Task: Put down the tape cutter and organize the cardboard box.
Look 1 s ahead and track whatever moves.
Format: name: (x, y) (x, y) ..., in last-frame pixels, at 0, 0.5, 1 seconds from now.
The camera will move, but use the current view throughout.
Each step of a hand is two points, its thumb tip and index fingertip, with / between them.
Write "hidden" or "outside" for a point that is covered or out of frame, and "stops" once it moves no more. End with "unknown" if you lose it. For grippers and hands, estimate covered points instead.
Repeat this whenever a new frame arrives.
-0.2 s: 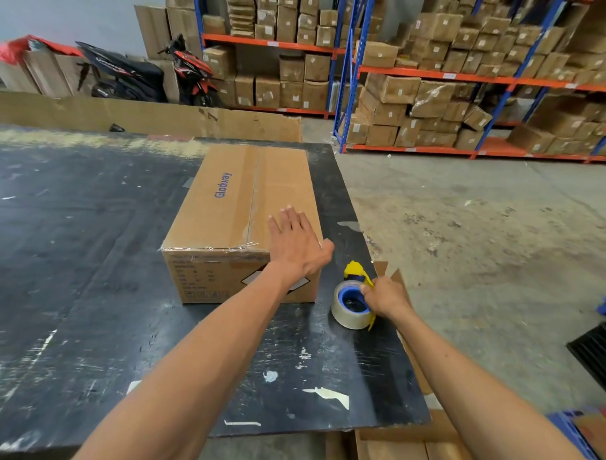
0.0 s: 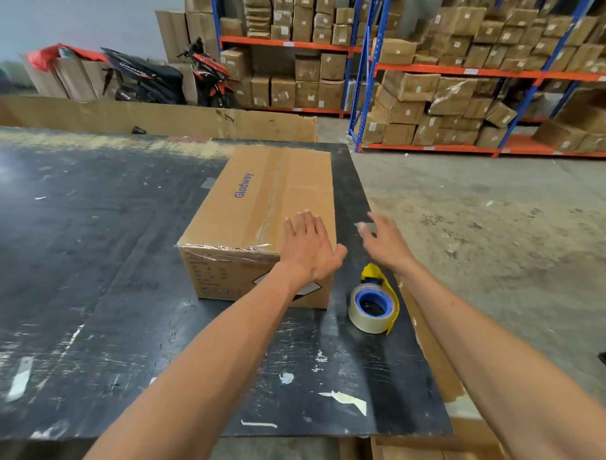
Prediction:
brown Glodway cardboard box: (265, 221) (262, 222) (245, 226)
left hand: (340, 243)/(315, 215) (240, 268)/(231, 219) (212, 246)/(196, 204)
right hand: (359, 225)/(368, 215) (273, 220)/(272, 214) (278, 232)/(298, 204)

